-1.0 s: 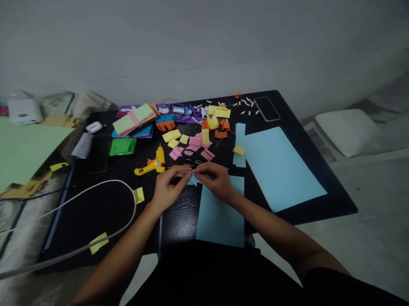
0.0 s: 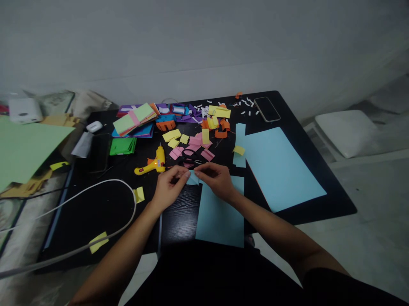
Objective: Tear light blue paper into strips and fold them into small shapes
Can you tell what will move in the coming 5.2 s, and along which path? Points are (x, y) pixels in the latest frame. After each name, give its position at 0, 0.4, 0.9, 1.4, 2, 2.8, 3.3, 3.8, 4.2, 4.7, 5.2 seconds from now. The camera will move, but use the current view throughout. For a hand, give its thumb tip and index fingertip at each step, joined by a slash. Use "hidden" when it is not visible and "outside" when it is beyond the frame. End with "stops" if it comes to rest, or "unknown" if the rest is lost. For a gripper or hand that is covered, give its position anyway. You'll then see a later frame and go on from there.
left hand: (190, 173)/(190, 176) (193, 175)/(192, 175) (193, 174)/(190, 176) (187, 170)/(188, 177) (190, 173)/(190, 179) (189, 180)/(190, 182) (187, 181)/(188, 185) (187, 174)/(190, 170) (187, 180)/(190, 178) (184, 173)/(187, 170) (185, 173)/(190, 171)
right hand: (193, 173)/(194, 171) (194, 172)/(195, 170) (193, 173)/(194, 172) (192, 174)/(193, 173) (191, 174)/(192, 175) (192, 177)/(193, 178) (196, 179)/(196, 180) (192, 174)/(194, 172) (195, 171)/(196, 167) (196, 172)/(195, 170) (196, 173)/(194, 167)

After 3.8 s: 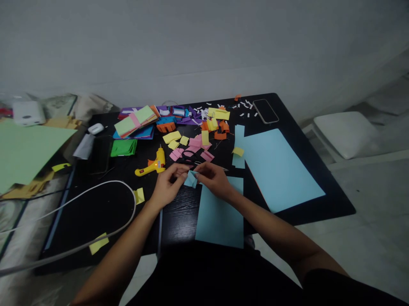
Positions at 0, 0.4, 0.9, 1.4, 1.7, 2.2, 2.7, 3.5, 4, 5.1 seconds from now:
left hand: (187, 175)/(190, 171) (187, 181)/(190, 179) (183, 174)/(187, 171) (185, 174)/(189, 172) (185, 173)/(188, 177) (186, 176)/(182, 173) (190, 181)/(192, 179) (192, 180)/(192, 181) (190, 179)/(191, 180) (190, 178)/(190, 177)

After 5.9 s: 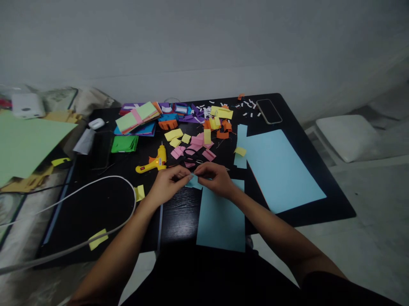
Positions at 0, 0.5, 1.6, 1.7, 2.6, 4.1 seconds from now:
small folded light blue paper piece: (194, 182) (192, 184) (190, 190) stops
left hand: (192, 176)/(191, 177) (192, 180)/(187, 177) (188, 184)/(188, 182) (188, 186)/(189, 183) (190, 189)/(187, 187) (189, 183)/(189, 184)
right hand: (194, 179)/(195, 176) (192, 187)/(190, 174) (193, 191)/(191, 187) (193, 191)/(191, 189) (190, 192)/(190, 189) (191, 184)/(192, 180)

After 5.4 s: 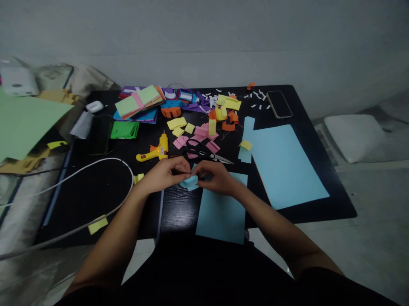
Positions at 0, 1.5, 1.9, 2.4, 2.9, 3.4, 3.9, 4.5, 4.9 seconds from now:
left hand: (192, 177)/(189, 174) (192, 177)/(190, 178) (192, 180)/(191, 181) (190, 177)/(189, 180) (192, 178)/(190, 180) (194, 181)/(190, 183) (193, 183)/(191, 186) (186, 179)/(193, 171) (192, 178)/(190, 176)
right hand: (195, 181)/(192, 177) (195, 180)/(193, 175) (197, 183)/(191, 180) (196, 183)/(192, 178) (194, 183)/(192, 177) (195, 183)/(191, 177) (191, 185)/(191, 180) (197, 181)/(200, 174) (197, 179)/(197, 175)

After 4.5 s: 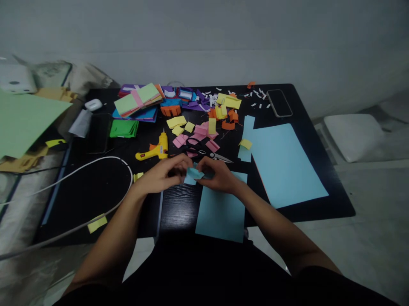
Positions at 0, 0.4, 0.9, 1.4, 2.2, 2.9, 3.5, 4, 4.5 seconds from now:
left hand: (186, 178)/(193, 170) (191, 177)/(190, 174) (193, 178)/(188, 176) (193, 170)/(188, 166) (195, 179)/(191, 175) (193, 173)/(187, 172) (194, 171)/(193, 163) (194, 170)/(193, 160) (194, 170)/(193, 160)
right hand: (197, 179)/(199, 173) (197, 177)/(197, 174) (193, 181)/(199, 178) (196, 174)/(200, 165) (195, 173)/(200, 166) (196, 172)/(201, 164) (195, 173)/(200, 163) (198, 169)/(200, 159) (197, 169)/(200, 160)

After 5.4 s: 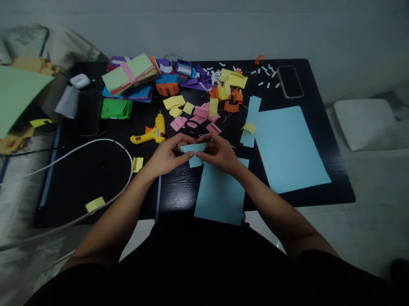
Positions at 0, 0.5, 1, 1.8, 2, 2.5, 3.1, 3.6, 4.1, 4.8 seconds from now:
right hand: (194, 155)/(198, 143) (197, 155)/(200, 141) (197, 153)/(200, 139) (197, 150)/(200, 135) (198, 150)/(201, 137) (197, 152)/(200, 138) (196, 151)/(201, 139) (196, 151)/(201, 143) (196, 150)/(198, 146) (197, 148)/(198, 144)

